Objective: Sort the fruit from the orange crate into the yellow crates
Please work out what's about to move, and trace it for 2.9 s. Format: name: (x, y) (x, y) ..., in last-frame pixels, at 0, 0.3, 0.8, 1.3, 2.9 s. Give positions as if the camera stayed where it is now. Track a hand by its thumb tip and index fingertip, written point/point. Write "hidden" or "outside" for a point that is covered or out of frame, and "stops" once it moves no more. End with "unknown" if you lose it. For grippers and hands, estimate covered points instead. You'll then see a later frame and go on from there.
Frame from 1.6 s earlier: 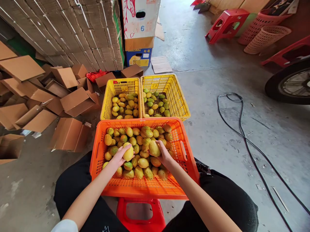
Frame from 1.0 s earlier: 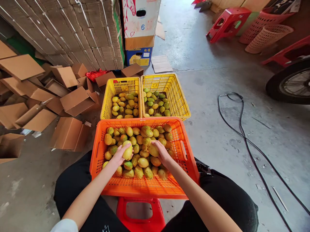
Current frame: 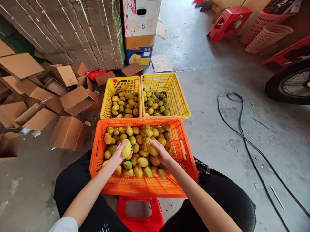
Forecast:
yellow-green oval fruit: (152, 148) (153, 148) (155, 148) (156, 116) hidden
right hand: (150, 140)/(149, 141) (151, 140)/(151, 141) (155, 140)/(154, 141) (176, 126)/(168, 123) (160, 139)/(160, 136)

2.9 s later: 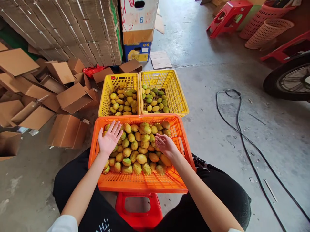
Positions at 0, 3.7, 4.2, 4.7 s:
right hand: (159, 137)/(158, 133) (105, 167)/(101, 165) (108, 169)/(104, 165) (111, 158)/(109, 149)

